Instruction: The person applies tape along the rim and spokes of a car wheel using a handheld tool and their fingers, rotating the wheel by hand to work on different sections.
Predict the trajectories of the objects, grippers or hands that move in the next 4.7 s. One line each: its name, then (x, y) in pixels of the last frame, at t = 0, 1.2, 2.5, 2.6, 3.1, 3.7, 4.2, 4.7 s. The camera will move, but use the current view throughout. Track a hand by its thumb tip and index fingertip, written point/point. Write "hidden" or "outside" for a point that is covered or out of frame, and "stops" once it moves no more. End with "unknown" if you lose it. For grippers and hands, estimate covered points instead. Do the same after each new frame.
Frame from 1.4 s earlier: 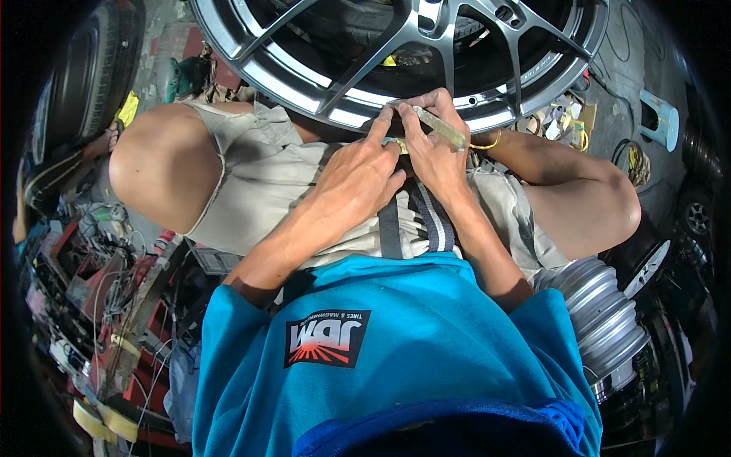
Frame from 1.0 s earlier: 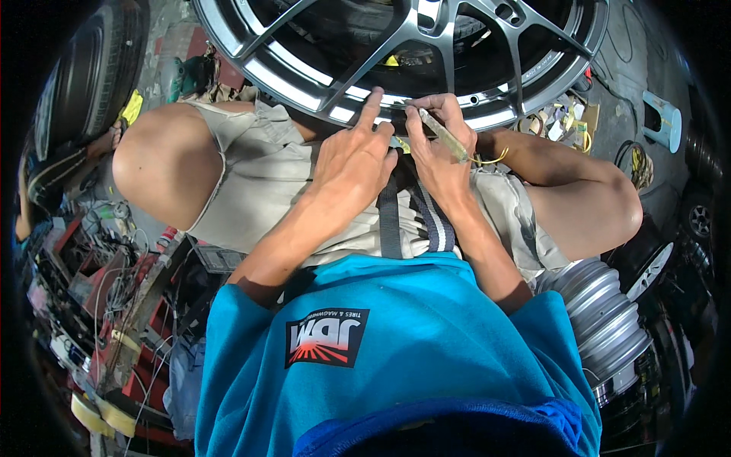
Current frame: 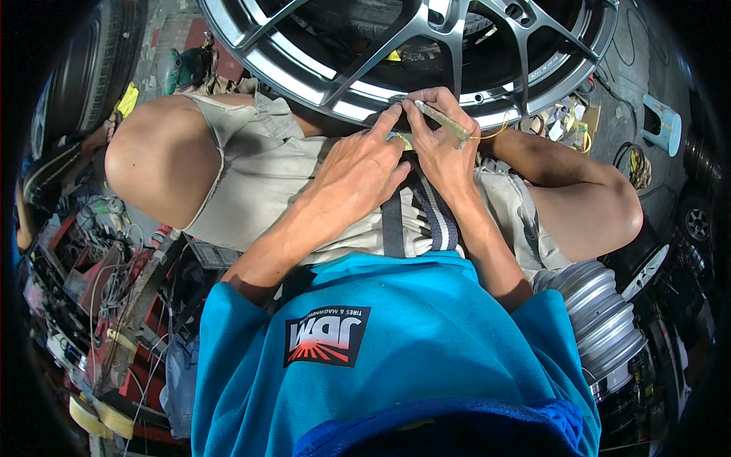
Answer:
left hand: (402, 170)/(387, 156) (401, 170)/(384, 156) (390, 150)/(374, 139) (398, 161)/(383, 148) stops

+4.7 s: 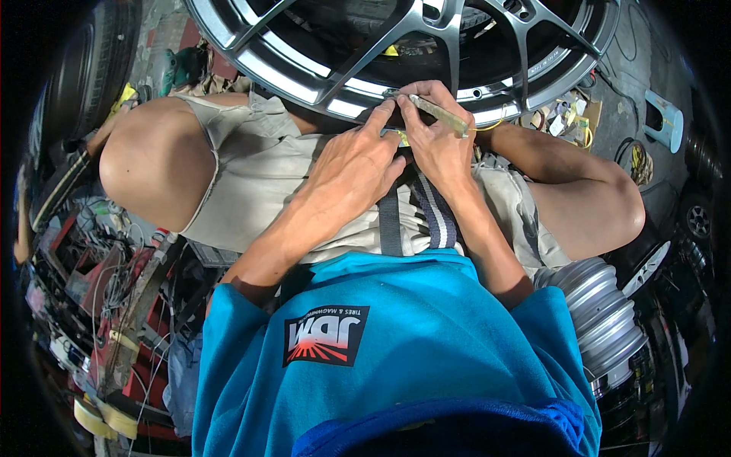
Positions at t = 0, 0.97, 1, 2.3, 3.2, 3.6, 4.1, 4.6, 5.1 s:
silver multi-spoke alloy wheel: (418, 23) (418, 23) (418, 23) (418, 23) (418, 23) (418, 23) (418, 23) (418, 23) outside
tape-wrapped utility knife: (435, 111) (436, 112) (436, 112) (441, 111) (445, 111) (513, 139) (531, 191) (599, 185) (581, 93)
left hand: (397, 164)/(381, 151) (397, 163)/(382, 151) (397, 163)/(382, 152) (396, 163)/(381, 150) (396, 162)/(382, 149) (398, 148)/(380, 138) (451, 194)/(443, 180) (383, 115)/(367, 131) unknown
right hand: (406, 98)/(409, 95) (406, 98)/(410, 95) (406, 98)/(410, 95) (407, 96)/(412, 94) (413, 96)/(416, 93) (479, 104)/(477, 100) (484, 176)/(479, 170) (583, 152)/(565, 135) (575, 68)/(561, 65)

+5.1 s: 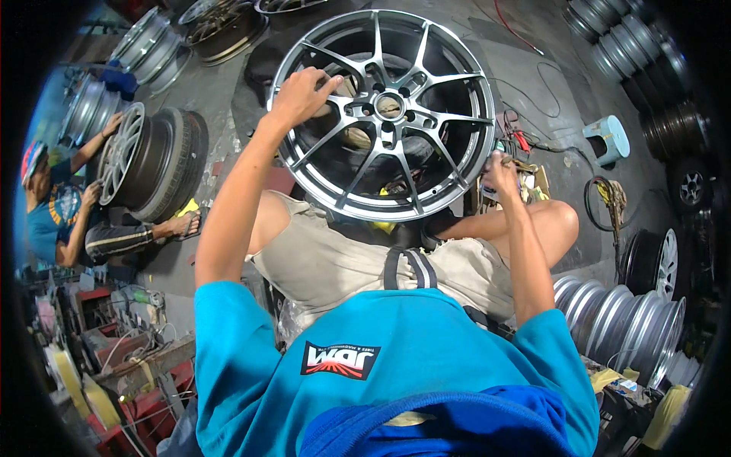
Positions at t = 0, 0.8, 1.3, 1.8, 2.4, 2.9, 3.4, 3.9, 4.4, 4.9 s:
silver multi-spoke alloy wheel: (387, 111) (386, 96) (408, 114) (408, 124) (383, 86) (375, 80) (366, 87) (368, 76) stops
tape-wrapped utility knife: (509, 163) (538, 102) (526, 134) (519, 137) (525, 91) (504, 74) (481, 114) (458, 152) (437, 186) hidden
left hand: (340, 81)/(325, 84) (332, 68)/(305, 100) (379, 101)/(345, 125) (387, 118)/(353, 132) (328, 56)/(307, 95) (312, 64)/(294, 106) (318, 66)/(296, 89) (409, 181)/(401, 156) (395, 175)/(396, 161) (404, 189)/(403, 174)
right hand: (495, 148)/(489, 154) (526, 90)/(516, 99) (517, 120)/(507, 124) (509, 130)/(509, 138) (515, 78)/(509, 89) (493, 61)/(490, 66) (470, 147)/(470, 162) (413, 213)/(423, 220) (428, 183)/(432, 183) (414, 216)/(421, 220)

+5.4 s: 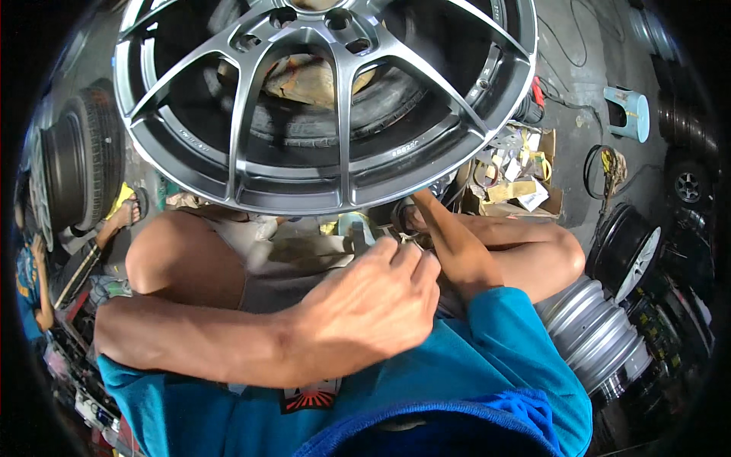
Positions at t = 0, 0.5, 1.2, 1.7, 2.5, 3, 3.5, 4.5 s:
silver multi-spoke alloy wheel: (320, 40) (320, 40) (320, 40) (320, 40) (326, 32) (341, 53) (337, 96) (336, 131)
tape-wrapped utility knife: hidden hidden (523, 183) (564, 169) (488, 108) (472, 151) (513, 195) (448, 188)
left hand: (393, 306)/(396, 286) (411, 334)/(397, 309) (392, 243)/(401, 204) (419, 210)/(402, 192) (279, 69)/(246, 55) (282, 119)/(274, 115) (287, 154)/(272, 145) (417, 252)/(404, 237)
right hand: (394, 177)/(392, 166) (440, 207)/(440, 196) (468, 166)/(481, 160) (513, 134)/(518, 132) (470, 78)/(475, 51) (460, 128)/(458, 103) (505, 163)/(494, 134) (421, 187)/(419, 175)

